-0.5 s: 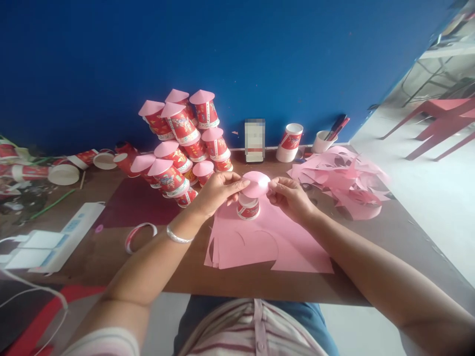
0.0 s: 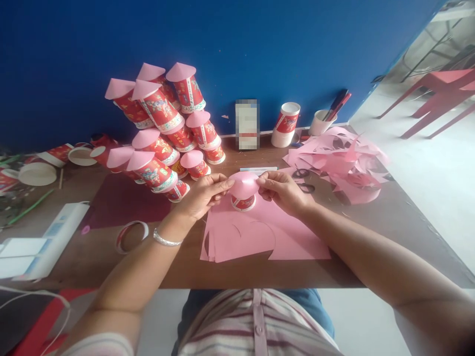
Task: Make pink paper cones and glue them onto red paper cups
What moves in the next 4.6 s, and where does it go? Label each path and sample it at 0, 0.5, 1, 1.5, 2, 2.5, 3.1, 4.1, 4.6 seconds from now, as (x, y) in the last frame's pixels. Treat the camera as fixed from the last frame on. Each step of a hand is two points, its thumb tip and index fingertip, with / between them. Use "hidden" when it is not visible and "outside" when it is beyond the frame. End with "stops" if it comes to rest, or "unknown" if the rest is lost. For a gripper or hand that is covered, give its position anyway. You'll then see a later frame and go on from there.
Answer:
right hand: (257, 179)/(264, 190) (253, 184)/(261, 194) (253, 185)/(259, 193) (250, 187)/(259, 196) stops

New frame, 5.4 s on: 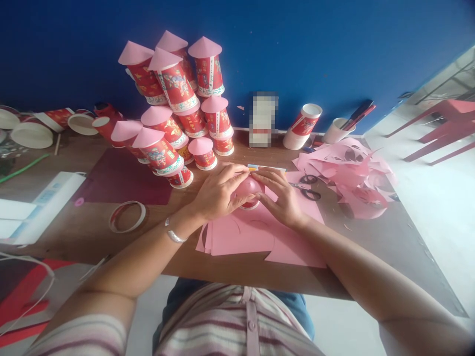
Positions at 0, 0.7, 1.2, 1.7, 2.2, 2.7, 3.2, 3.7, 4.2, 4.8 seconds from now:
left hand: (254, 196)/(255, 173) (251, 195)/(254, 175) (248, 212)/(252, 167) unknown
right hand: (253, 194)/(246, 174) (254, 194)/(248, 174) (264, 184)/(262, 168) (269, 181)/(272, 158) (256, 193)/(256, 162) (250, 194)/(256, 162) (252, 196)/(257, 164) (251, 194)/(255, 164) (251, 193)/(254, 163) (254, 195)/(255, 165)

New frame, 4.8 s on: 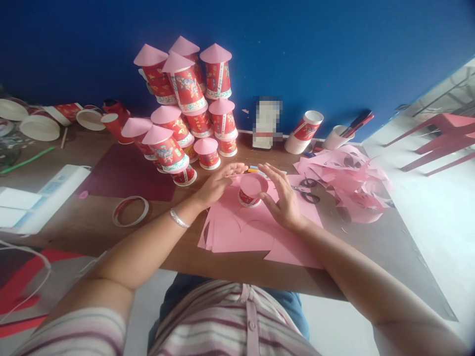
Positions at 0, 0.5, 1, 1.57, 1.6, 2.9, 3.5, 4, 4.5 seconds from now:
left hand: (241, 177)/(247, 167) (259, 202)/(261, 184) (259, 202)/(252, 180) (256, 205)/(252, 178) (256, 206)/(252, 178) (251, 172)/(236, 187) (245, 168)/(238, 181) (247, 177)/(243, 177) (243, 177)/(246, 164)
right hand: (257, 194)/(258, 166) (247, 192)/(247, 166) (240, 187)/(244, 171) (246, 188)/(248, 167) (247, 188)/(249, 166) (246, 195)/(258, 161) (246, 195)/(257, 161) (247, 194)/(257, 161) (256, 189)/(265, 157)

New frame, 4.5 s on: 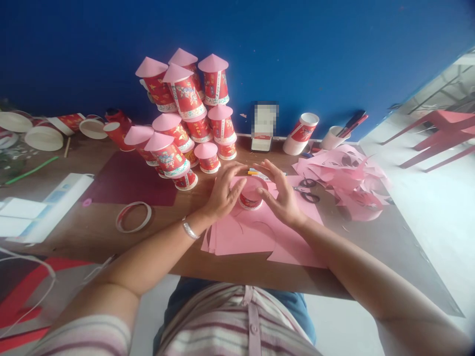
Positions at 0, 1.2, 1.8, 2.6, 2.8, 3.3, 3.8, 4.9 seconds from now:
left hand: (243, 180)/(246, 167) (258, 196)/(259, 171) (261, 198)/(261, 172) (254, 192)/(255, 167) (247, 185)/(253, 166) (247, 178)/(252, 169) (246, 174)/(253, 171) (243, 185)/(247, 177)
right hand: (256, 191)/(263, 160) (259, 194)/(266, 165) (265, 190)/(266, 166) (266, 189)/(271, 163) (268, 189)/(270, 164) (264, 182)/(263, 163) (262, 175)/(261, 161) (269, 182)/(267, 168)

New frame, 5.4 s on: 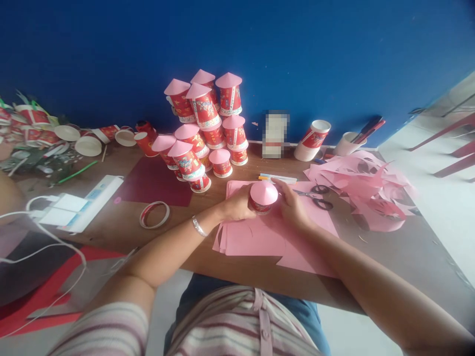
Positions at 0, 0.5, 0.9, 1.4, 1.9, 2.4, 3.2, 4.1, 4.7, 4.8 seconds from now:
pink paper cone: (260, 185) (257, 177) (262, 178) (263, 182) (261, 164) (222, 132) (214, 135) stops
short red paper cup: (259, 197) (255, 190) (259, 192) (259, 195) (254, 178) (222, 149) (217, 151) stops
right hand: (271, 195)/(269, 180) (267, 199)/(265, 184) (259, 203)/(263, 186) (258, 204)/(260, 186) (246, 187)/(258, 171) (217, 154)/(229, 138) (214, 156)/(224, 140) stops

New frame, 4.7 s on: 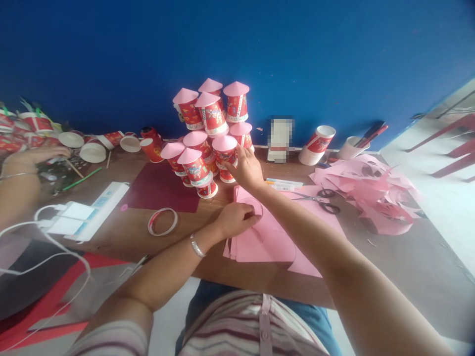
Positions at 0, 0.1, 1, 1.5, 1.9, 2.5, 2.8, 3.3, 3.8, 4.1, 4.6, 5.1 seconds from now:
red and white tape ring: (163, 222) (163, 222) (163, 222) (163, 222) (163, 222) (164, 220) (222, 216) (289, 218) stops
black-handled scissors: (321, 200) (321, 200) (321, 200) (321, 200) (321, 200) (321, 200) (321, 200) (321, 200) (321, 200) (327, 207) (300, 223) (312, 202)
thin pink paper scrap: hidden hidden (227, 250) (227, 250) (227, 250) (227, 250) (227, 250) (227, 250) (227, 250) (227, 250) (253, 229) (215, 201)
left hand: (261, 216)/(246, 222) (261, 216)/(246, 222) (261, 215)/(248, 222) (256, 209)/(254, 211) (252, 209)/(252, 208) (168, 227)/(167, 227) (217, 225)/(216, 226) (268, 219)/(270, 219) (256, 228)/(255, 224) (253, 224)/(254, 224) (248, 229)/(248, 230) (250, 205)/(255, 204)
right hand: (224, 160)/(231, 144) (224, 161)/(232, 145) (289, 196)/(285, 189) (312, 198)/(304, 194) (318, 202)/(310, 197) (324, 206)/(317, 198) (321, 207)/(318, 198) (321, 205)/(319, 200) (324, 204)/(322, 198) (319, 207)/(312, 204) (299, 222)/(294, 222) (304, 200)/(299, 195)

